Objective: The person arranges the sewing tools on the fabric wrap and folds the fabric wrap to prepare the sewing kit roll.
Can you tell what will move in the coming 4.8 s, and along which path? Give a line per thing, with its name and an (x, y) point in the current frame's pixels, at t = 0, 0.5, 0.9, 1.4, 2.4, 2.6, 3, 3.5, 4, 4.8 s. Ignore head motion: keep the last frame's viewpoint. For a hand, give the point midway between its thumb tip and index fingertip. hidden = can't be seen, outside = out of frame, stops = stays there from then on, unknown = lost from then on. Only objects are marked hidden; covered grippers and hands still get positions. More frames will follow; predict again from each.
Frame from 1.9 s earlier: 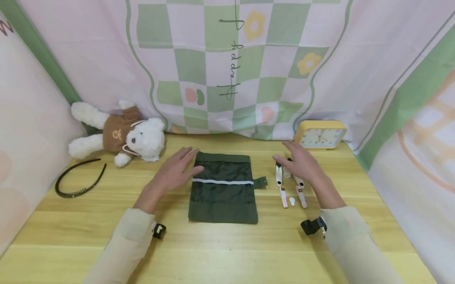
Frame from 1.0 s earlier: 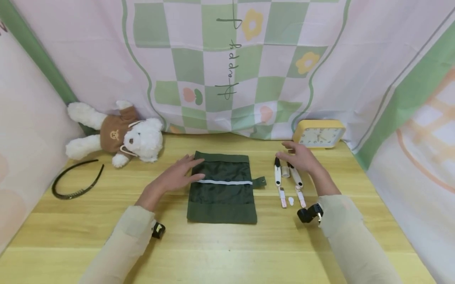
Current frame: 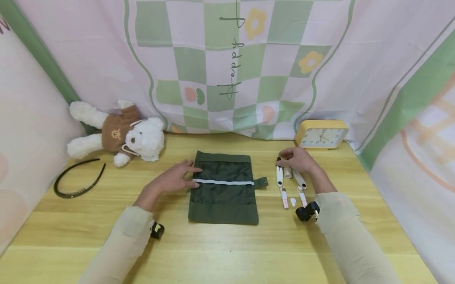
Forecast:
white thread snips with black cap: (279, 172) (278, 171) (275, 168) (280, 161) (270, 157) (266, 157) (259, 155) (249, 156) (240, 158) (225, 161)
right hand: (287, 158) (288, 159) (288, 155) (290, 146) (279, 141) (274, 140) (268, 138) (257, 138) (249, 141) (235, 144)

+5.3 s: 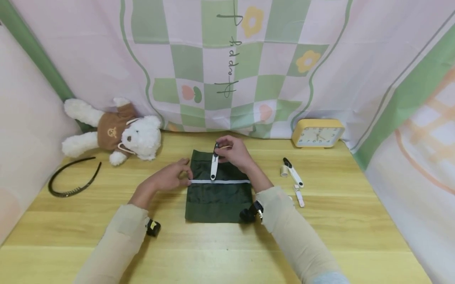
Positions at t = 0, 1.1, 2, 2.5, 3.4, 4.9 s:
white thread snips with black cap: (215, 163) (202, 162) (198, 164) (196, 168) (196, 173) (195, 183)
right hand: (225, 147) (214, 148) (209, 151) (208, 155) (207, 160) (206, 169)

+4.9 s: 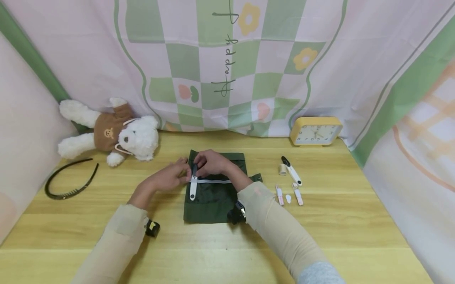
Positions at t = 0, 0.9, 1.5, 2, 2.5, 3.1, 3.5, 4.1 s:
left hand: (198, 179) (200, 179) (202, 174) (206, 171) (211, 173) (212, 174) (213, 179) (213, 181)
right hand: (205, 169) (206, 165) (221, 155) (249, 151) (265, 149) (281, 153) (286, 158) (290, 168)

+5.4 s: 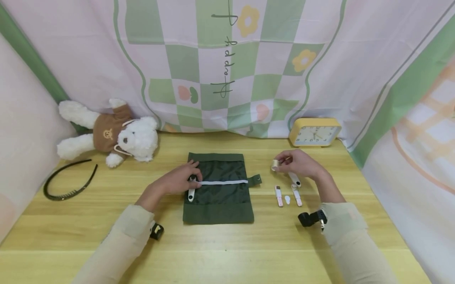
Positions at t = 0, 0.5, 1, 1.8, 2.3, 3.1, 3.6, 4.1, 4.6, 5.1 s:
cream thread spool: (275, 165) (265, 160) (249, 156) (227, 158) (217, 161) (208, 174) (206, 172) (206, 175) stops
right hand: (284, 165) (272, 160) (258, 155) (237, 159) (226, 162) (218, 175) stops

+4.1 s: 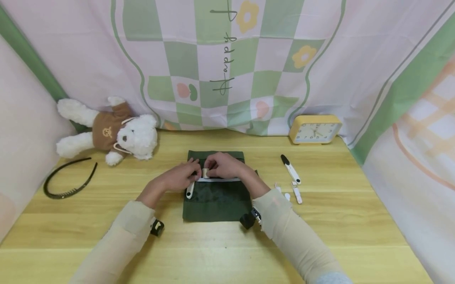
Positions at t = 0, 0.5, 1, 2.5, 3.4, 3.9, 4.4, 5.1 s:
left hand: (205, 177) (205, 177) (207, 175) (208, 177) (216, 174) (222, 177) (223, 179) (223, 181)
right hand: (215, 172) (215, 172) (215, 171) (214, 173) (261, 154) (280, 149) (290, 149) (292, 156)

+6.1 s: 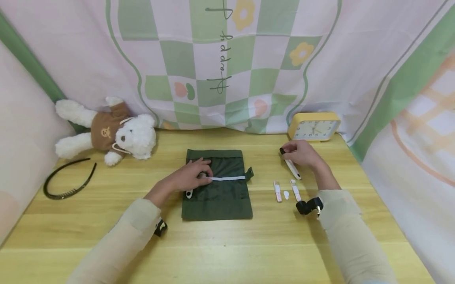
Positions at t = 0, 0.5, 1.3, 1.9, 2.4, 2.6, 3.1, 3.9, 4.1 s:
white thread snips with black cap: (291, 164) (275, 157) (238, 154) (227, 155) (220, 158) (218, 159) (214, 160) (213, 169) (213, 169)
right hand: (291, 152) (280, 143) (249, 138) (239, 140) (233, 144) (230, 144) (225, 145) (224, 154) (224, 155)

